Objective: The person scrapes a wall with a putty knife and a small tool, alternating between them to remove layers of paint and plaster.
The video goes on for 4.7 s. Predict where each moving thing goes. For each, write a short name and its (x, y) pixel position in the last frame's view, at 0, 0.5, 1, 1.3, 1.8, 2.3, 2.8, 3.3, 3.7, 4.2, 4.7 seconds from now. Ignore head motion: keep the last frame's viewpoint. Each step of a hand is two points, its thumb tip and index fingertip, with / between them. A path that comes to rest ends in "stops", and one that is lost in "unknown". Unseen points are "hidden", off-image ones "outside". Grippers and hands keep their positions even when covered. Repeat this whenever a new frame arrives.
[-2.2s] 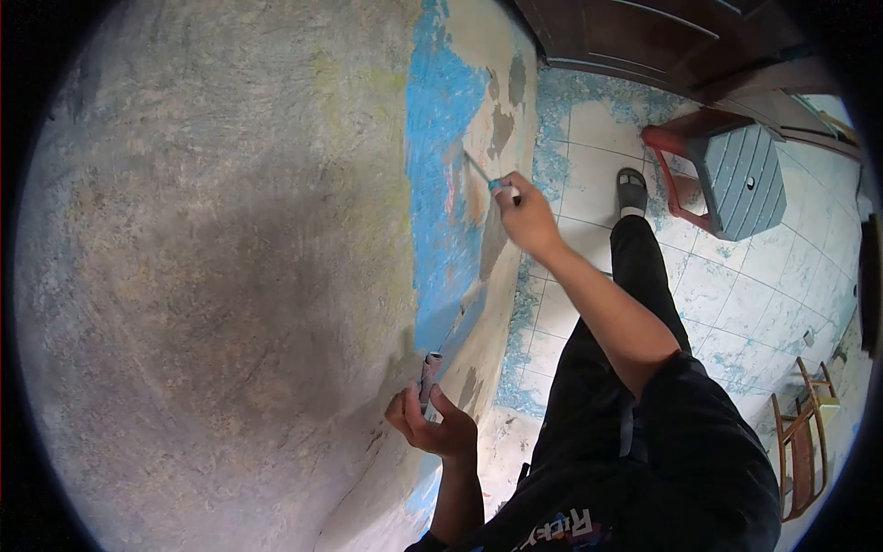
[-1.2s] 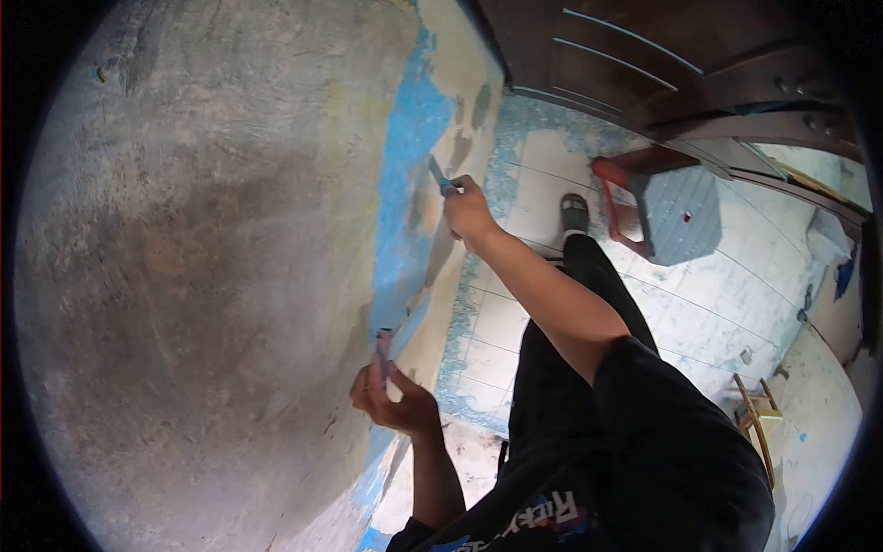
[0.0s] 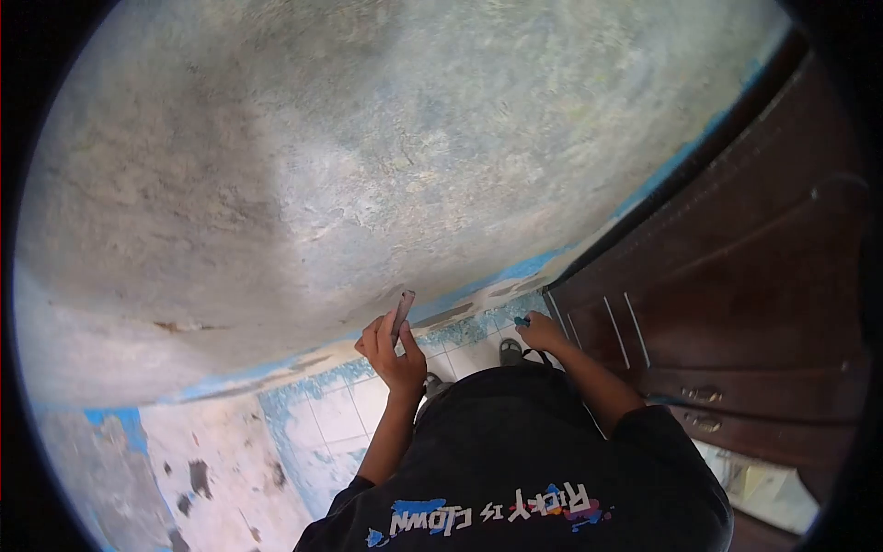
putty knife with teal handle: (521, 322) (512, 295) (522, 288) (521, 288) (523, 284) (525, 283) (529, 303) (508, 347) (521, 358) (508, 351) (417, 378)
small gray metal scraper: (402, 316) (418, 310) (441, 311) (451, 315) (452, 328) (449, 321) (407, 347) (391, 355) (394, 362) (368, 367) (290, 387)
left hand: (401, 325)/(395, 309) (423, 321)/(410, 306) (444, 319)/(436, 304) (454, 326)/(447, 310) (454, 338)/(447, 324) (449, 335)/(444, 318) (411, 358)/(402, 343) (390, 364)/(390, 352) (399, 377)/(399, 366) (372, 379)/(371, 370) (293, 400)/(291, 390)
right hand: (517, 328)/(526, 319) (513, 304)/(523, 304) (525, 296)/(530, 295) (523, 296)/(528, 296) (525, 294)/(531, 293) (526, 296)/(533, 294) (526, 312)/(537, 311) (503, 349)/(512, 352) (518, 362)/(527, 364) (502, 350)/(504, 360) (415, 378)/(413, 388)

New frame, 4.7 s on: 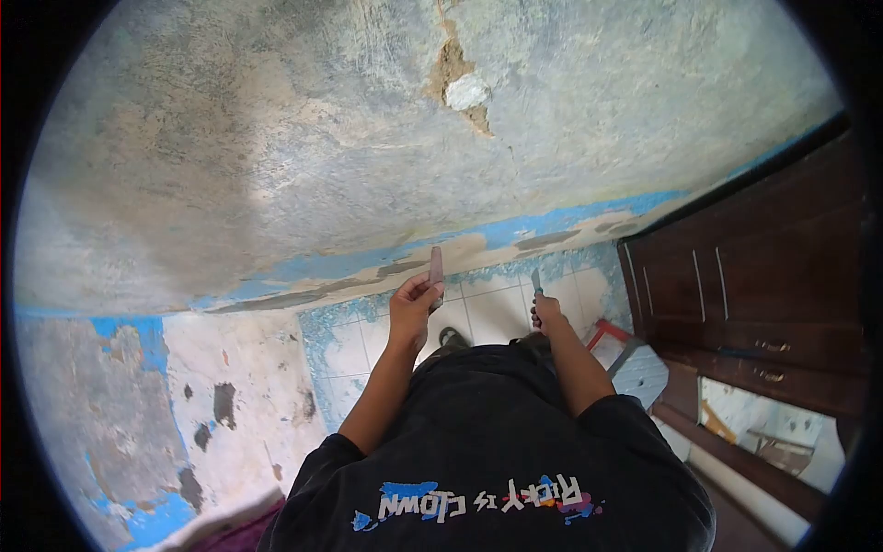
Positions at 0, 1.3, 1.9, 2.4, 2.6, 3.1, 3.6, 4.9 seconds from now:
putty knife with teal handle: (538, 291) (508, 297) (495, 268) (497, 262) stops
small gray metal scraper: (436, 270) (407, 248) (378, 250) (376, 248) (372, 247) (375, 243) stops
left hand: (440, 286)/(435, 275) (395, 256)/(399, 246) (370, 255)/(370, 246) (374, 252)/(368, 245) (372, 251)/(364, 245) (376, 249)/(368, 240) (376, 249)/(368, 240) (383, 244)/(370, 240)
right hand: (537, 291)/(532, 301) (507, 298)/(499, 299) (495, 272)/(485, 274) (497, 266)/(491, 271) (500, 266)/(491, 272) (500, 268)/(492, 272) (501, 266)/(494, 271) (504, 263)/(497, 267)

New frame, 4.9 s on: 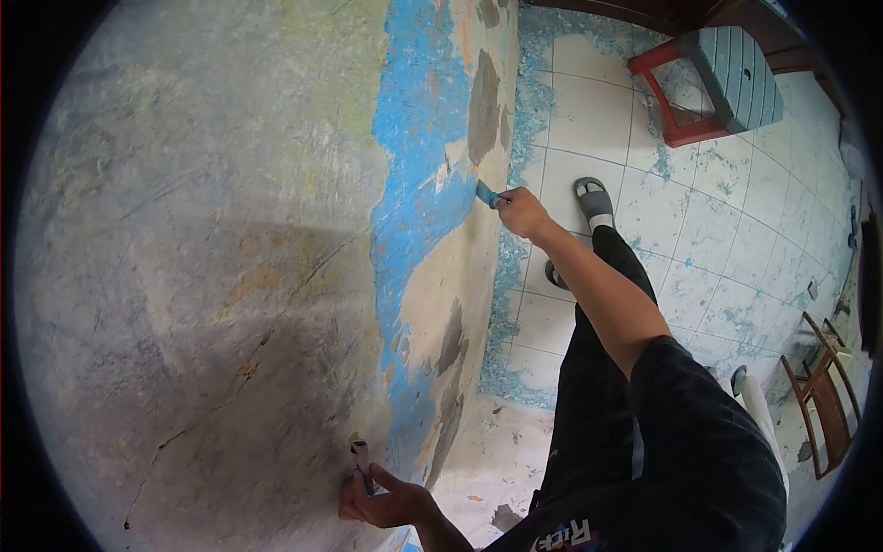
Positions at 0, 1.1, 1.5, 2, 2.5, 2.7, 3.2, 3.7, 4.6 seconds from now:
putty knife with teal handle: (493, 199) (495, 193) (495, 197) (497, 199) (502, 185) (500, 193) (481, 269) (486, 268) (468, 278)
small gray metal scraper: (363, 465) (361, 464) (362, 465) (374, 446) (373, 429) (376, 428) (378, 432) (383, 466) (383, 470)
left hand: (366, 467)/(358, 474) (365, 464)/(356, 474) (368, 462)/(354, 472) (383, 447)/(362, 456) (381, 427)/(365, 439) (384, 425)/(369, 439) (386, 434)/(366, 440) (391, 470)/(378, 472) (391, 475)/(372, 478)
right hand: (495, 202)/(497, 211) (500, 198)/(502, 207) (502, 201)/(502, 206) (503, 202)/(505, 210) (505, 187)/(507, 195) (506, 194)/(507, 203) (494, 276)/(493, 278) (495, 288)/(493, 262) (478, 288)/(475, 274)

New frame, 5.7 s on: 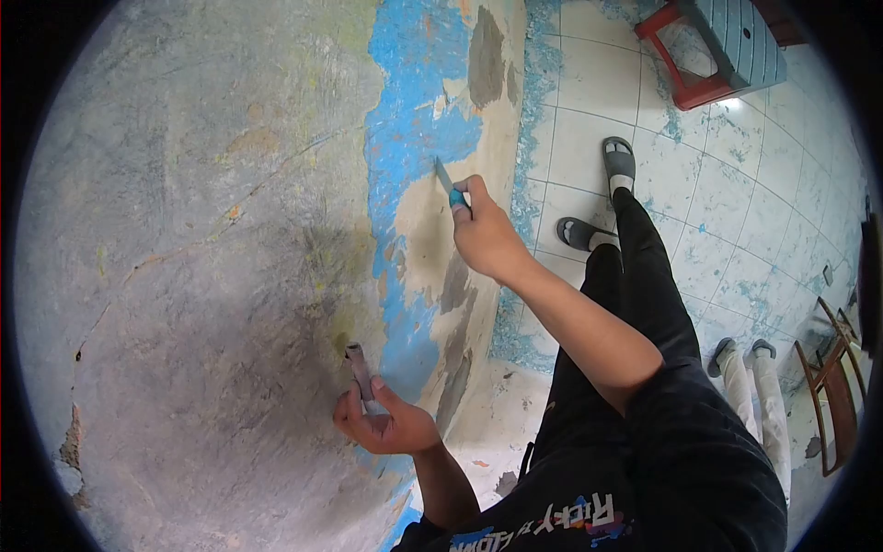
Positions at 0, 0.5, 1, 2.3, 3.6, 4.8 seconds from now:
putty knife with teal handle: (454, 196) (450, 197) (450, 195) (459, 177) (467, 170) (481, 173)
small gray metal scraper: (363, 378) (363, 372) (363, 365) (372, 331) stops
left hand: (370, 384)/(354, 385) (372, 377)/(354, 378) (374, 371)/(356, 371) (383, 337)/(369, 338) stops
right hand: (457, 207)/(459, 196) (456, 210)/(455, 200) (456, 204)/(454, 194) (466, 182)/(462, 177) (470, 178)/(469, 172) (483, 181)/(482, 173)

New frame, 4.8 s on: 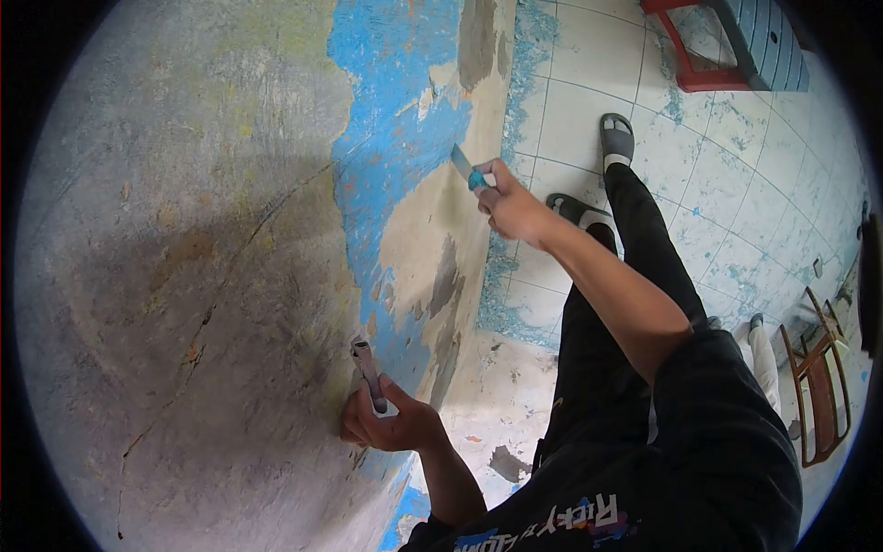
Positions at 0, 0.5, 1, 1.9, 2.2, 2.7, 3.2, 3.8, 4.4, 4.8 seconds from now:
putty knife with teal handle: (475, 178) (478, 173) (474, 176) (483, 160) (486, 154) (484, 158) (489, 151) (494, 142) (638, 203) (603, 255)
small gray metal scraper: (370, 375) (372, 376) (373, 376) (371, 379) (365, 379) (366, 379) (368, 378) (373, 372) (378, 453) outside
left hand: (379, 379)/(366, 383) (381, 379)/(368, 384) (382, 378)/(368, 384) (379, 382)/(366, 390) (377, 382)/(364, 389) (378, 379)/(365, 386) (379, 381)/(365, 386) (383, 375)/(369, 380) (387, 460)/(370, 464) outside
right hand: (477, 189)/(475, 177) (478, 187)/(477, 177) (477, 186)/(477, 173) (483, 171)/(483, 163) (487, 164)/(488, 155) (486, 168)/(487, 159) (489, 160)/(491, 150) (492, 151)/(496, 140) (636, 208)/(637, 200) (616, 287)/(605, 232)

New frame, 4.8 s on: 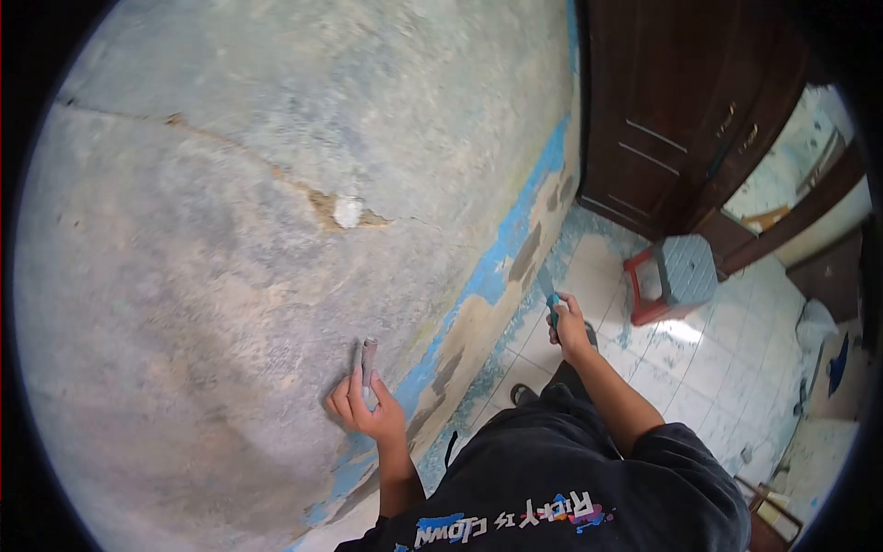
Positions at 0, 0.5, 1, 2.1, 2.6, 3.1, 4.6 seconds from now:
putty knife with teal handle: (552, 299) (544, 251) (526, 284) (488, 292) (485, 292) (499, 307) (469, 452)
small gray metal scraper: (368, 366) (381, 311) (401, 361) (392, 356) (384, 364) (386, 380) (400, 525)
left hand: (370, 377)/(357, 368) (386, 322)/(372, 314) (411, 369)/(396, 368) (400, 362)/(386, 358) (391, 373)/(378, 371) (396, 388)/(382, 385) (409, 527)/(397, 528)
right hand: (554, 307)/(553, 296) (553, 268)/(548, 234) (536, 291)/(528, 277) (495, 293)/(491, 285) (493, 295)/(489, 287) (506, 317)/(503, 302) (470, 455)/(480, 448)

